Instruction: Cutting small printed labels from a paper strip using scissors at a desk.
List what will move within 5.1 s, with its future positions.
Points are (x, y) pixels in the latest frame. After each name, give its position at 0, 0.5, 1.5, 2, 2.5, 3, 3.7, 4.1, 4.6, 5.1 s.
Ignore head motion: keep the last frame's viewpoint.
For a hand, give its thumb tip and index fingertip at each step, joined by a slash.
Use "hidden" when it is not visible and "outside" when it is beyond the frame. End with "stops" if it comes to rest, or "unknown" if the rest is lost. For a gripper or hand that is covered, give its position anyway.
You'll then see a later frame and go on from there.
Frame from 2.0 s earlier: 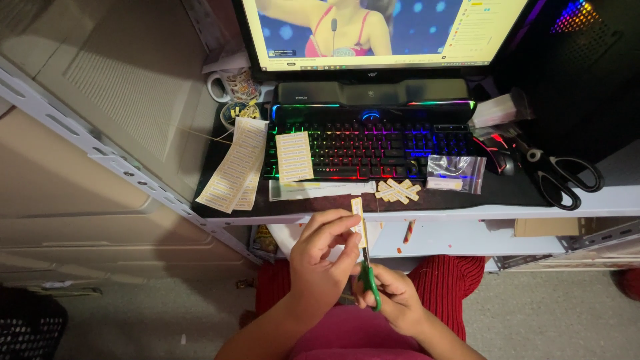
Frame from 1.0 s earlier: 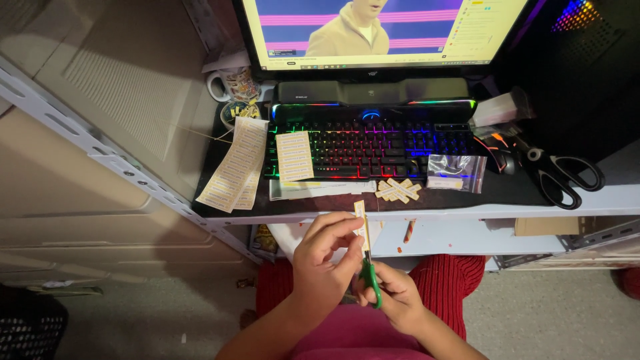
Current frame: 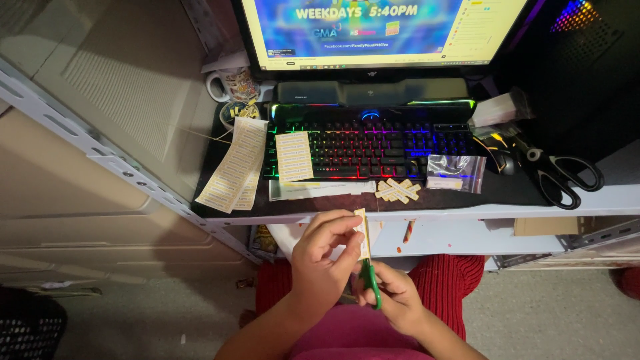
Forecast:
green-handled scissors: (371, 262) (371, 262) (372, 260) (380, 252) (385, 239) (371, 255) stops
left hand: (358, 235)/(360, 222) (359, 238)/(362, 225) (360, 242)/(363, 225) (354, 238)/(361, 225) (351, 236)/(355, 216) (354, 247)/(357, 234) (361, 250)/(366, 237) stops
right hand: (367, 293)/(352, 271) (368, 293)/(354, 272) (371, 291)/(355, 272) (376, 283)/(360, 262) (379, 271)/(366, 238) (377, 292)/(354, 262) (380, 292)/(354, 263) (382, 289)/(353, 262) stops

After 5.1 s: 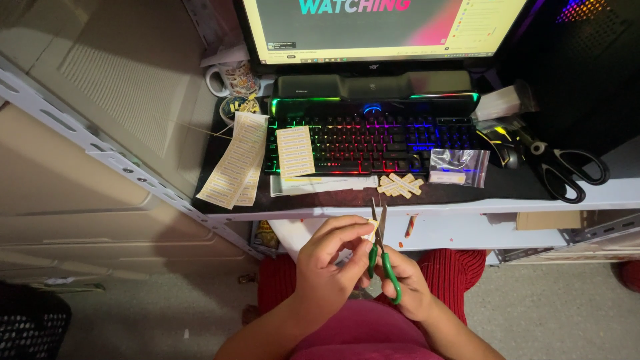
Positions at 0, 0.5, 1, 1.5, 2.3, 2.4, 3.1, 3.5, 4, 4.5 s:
yellow-bordered printed label: (368, 235) (368, 234) (366, 234) (365, 232) (362, 229) (362, 230) (364, 230) (362, 230) (358, 229) (349, 233)
left hand: (367, 243)/(374, 230) (368, 243)/(374, 228) (366, 242)/(371, 228) (363, 239)/(368, 225) (356, 237)/(364, 225) (357, 237)/(365, 226) (359, 238)/(367, 228) (352, 234)/(363, 225) (354, 234)/(357, 220) (360, 234)/(356, 240)

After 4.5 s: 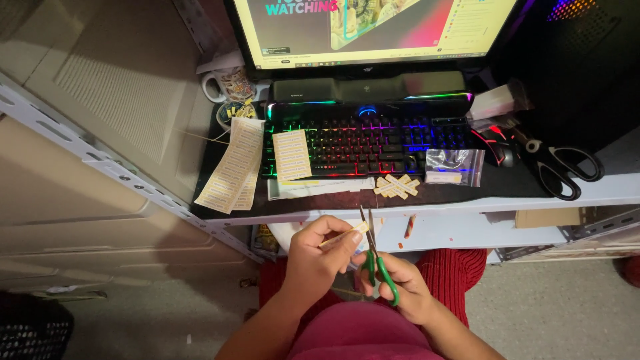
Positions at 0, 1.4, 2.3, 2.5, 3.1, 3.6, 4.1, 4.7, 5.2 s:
left hand: (357, 235)/(353, 241) (353, 232)/(343, 238) (352, 230)/(344, 235) (353, 230)/(347, 235) (357, 233)/(349, 237) (355, 232)/(348, 234) (355, 231)/(350, 234) (353, 230)/(348, 233) (356, 232)/(351, 225)

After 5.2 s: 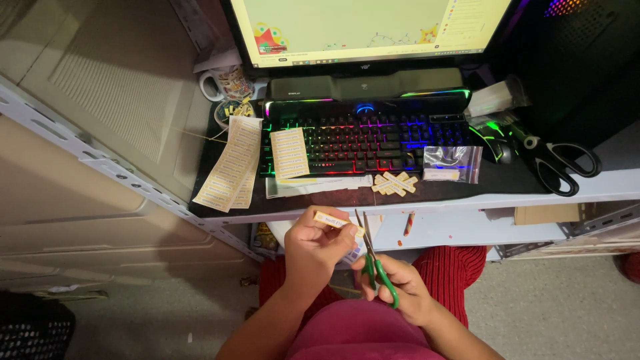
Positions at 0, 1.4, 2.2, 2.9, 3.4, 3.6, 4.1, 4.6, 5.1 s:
yellow-bordered printed label: (338, 223) (343, 216) (349, 221) (358, 246) (359, 250) (361, 251) (361, 251) (360, 252) (356, 252)
left hand: (353, 229)/(348, 222) (354, 227)/(341, 224) (354, 227)/(346, 228) (360, 243)/(351, 253) (364, 246)/(354, 261) (364, 246)/(355, 262) (366, 247)/(356, 263) (362, 246)/(353, 259) (360, 248)/(354, 260)
right hand: (380, 290)/(355, 268) (380, 292)/(356, 270) (385, 285)/(358, 262) (388, 290)/(365, 260) (389, 291)/(356, 268) stops

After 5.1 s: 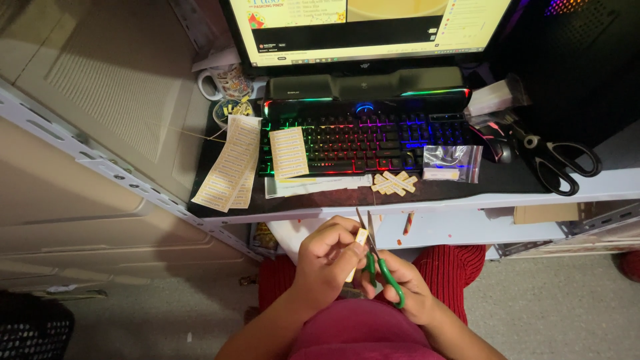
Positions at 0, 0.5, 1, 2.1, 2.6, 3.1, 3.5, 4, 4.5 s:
green-handled scissors: (374, 254) (375, 254) (376, 255) (395, 209) (388, 219) (373, 252) stops
yellow-bordered printed label: (356, 253) (354, 250) (353, 241) (352, 254) (337, 232) stops
left hand: (360, 248)/(354, 260) (359, 244)/(358, 256) (349, 241)/(349, 252) (360, 266)/(359, 250) (354, 236)/(355, 236) (356, 233)/(350, 243) stops
right hand: (387, 290)/(359, 269) (388, 289)/(359, 269) (388, 290)/(360, 269) (374, 245)/(395, 208) (380, 255)/(375, 226) (388, 292)/(352, 266) stops

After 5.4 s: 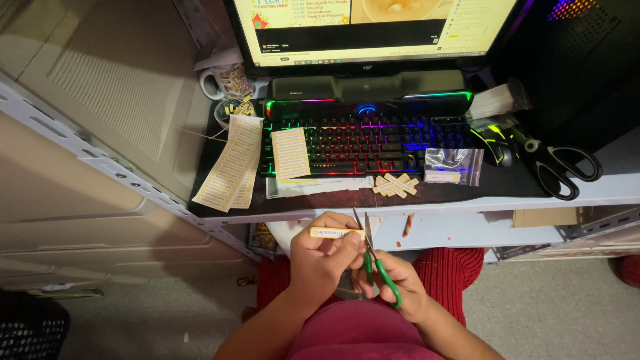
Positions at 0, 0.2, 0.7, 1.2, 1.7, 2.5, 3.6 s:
yellow-bordered printed label: (337, 233) (337, 233) (338, 230) (339, 232) (339, 228) (340, 221) (342, 218)

